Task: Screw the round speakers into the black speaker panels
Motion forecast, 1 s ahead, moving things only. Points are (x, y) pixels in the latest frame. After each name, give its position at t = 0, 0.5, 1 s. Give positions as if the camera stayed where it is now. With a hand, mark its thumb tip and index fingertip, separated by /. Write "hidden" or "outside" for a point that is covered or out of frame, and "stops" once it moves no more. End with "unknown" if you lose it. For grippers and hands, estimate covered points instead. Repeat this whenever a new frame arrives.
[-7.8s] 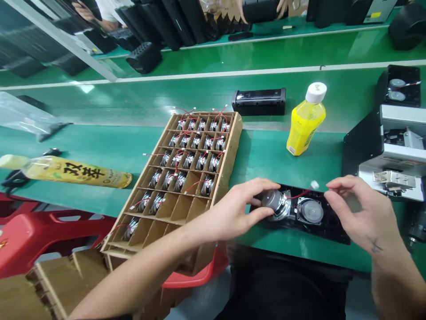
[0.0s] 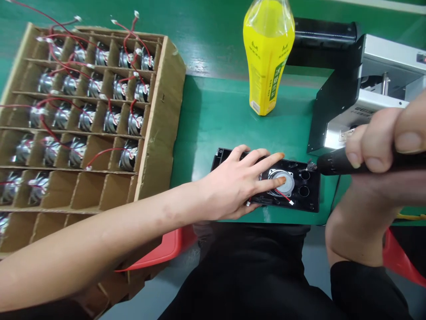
black electric screwdriver: hidden (402, 118) (418, 102)

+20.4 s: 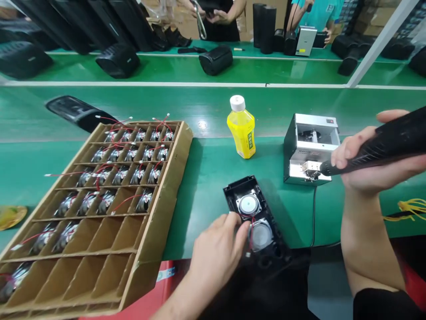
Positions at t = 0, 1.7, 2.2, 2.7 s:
black speaker panel: (256, 222) (251, 214) stops
round silver speaker: (248, 204) (265, 212) stops
black electric screwdriver: (383, 145) (304, 166) (301, 158) (302, 150)
left hand: (242, 223)/(239, 230) (252, 239)/(269, 212) stops
right hand: outside/(370, 117) (356, 142)/(300, 134) (331, 150)/(282, 138) (309, 152)/(275, 141)

